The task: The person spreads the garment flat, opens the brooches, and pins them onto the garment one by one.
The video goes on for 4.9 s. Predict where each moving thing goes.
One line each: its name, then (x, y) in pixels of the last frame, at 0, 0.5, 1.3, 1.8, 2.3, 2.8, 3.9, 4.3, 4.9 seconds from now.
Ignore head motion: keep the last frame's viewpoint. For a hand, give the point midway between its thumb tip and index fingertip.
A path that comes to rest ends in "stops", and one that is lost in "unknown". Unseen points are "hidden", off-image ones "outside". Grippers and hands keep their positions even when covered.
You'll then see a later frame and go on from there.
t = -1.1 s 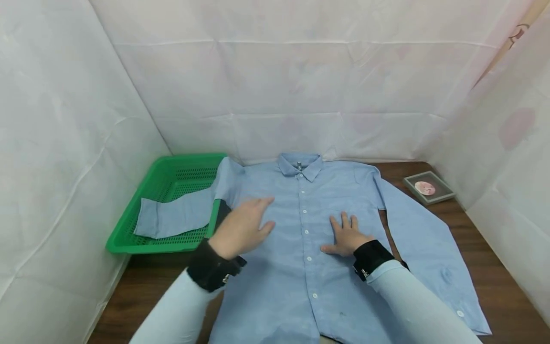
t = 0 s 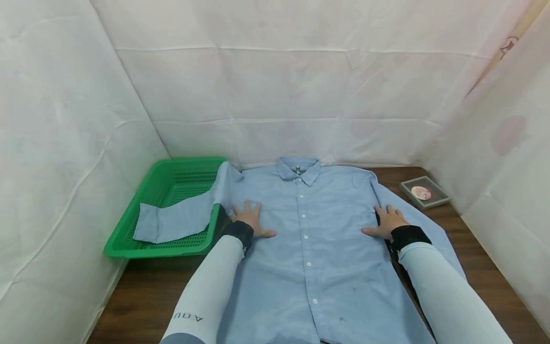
gray-framed clear hinged box: (425, 192) (425, 192) (425, 192) (425, 192) (424, 192) (423, 192) (423, 191) (425, 192) (408, 179)
round pink brooch: (421, 193) (421, 193) (421, 193) (421, 193) (421, 193) (421, 193) (420, 192) (422, 193) (406, 179)
right hand: (372, 219) (371, 220) (378, 213) (427, 206) (436, 212) (430, 207) (428, 208) (431, 209) (417, 196)

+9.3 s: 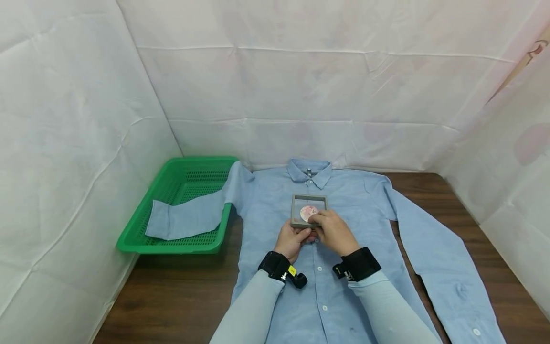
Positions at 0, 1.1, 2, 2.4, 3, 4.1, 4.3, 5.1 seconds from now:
right hand: (310, 228) (313, 227) (313, 229) (313, 229) (314, 229) (317, 221) (318, 216) (323, 190)

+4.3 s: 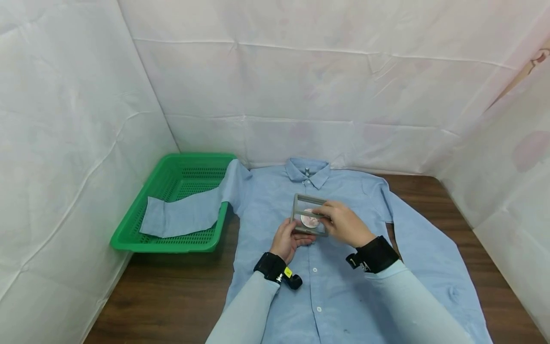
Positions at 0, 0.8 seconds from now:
right hand: (315, 218) (321, 192)

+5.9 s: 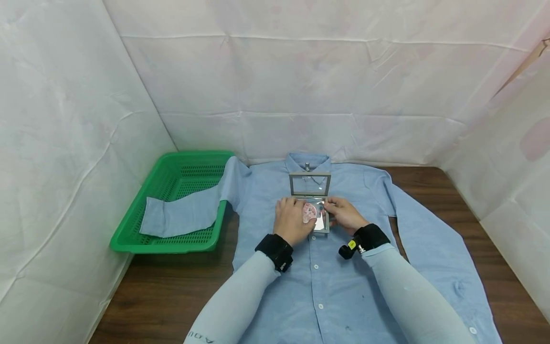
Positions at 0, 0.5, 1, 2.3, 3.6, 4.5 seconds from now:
gray-framed clear hinged box: (310, 205) (315, 205) (316, 205) (323, 207) (321, 207) (316, 215)
round pink brooch: (308, 212) (294, 209) (285, 210) (280, 221) stops
left hand: (309, 211) (296, 208) (285, 210) (279, 222) (294, 219) (298, 231)
right hand: (322, 206) (327, 203) (329, 203) (334, 208) (334, 204) (329, 210)

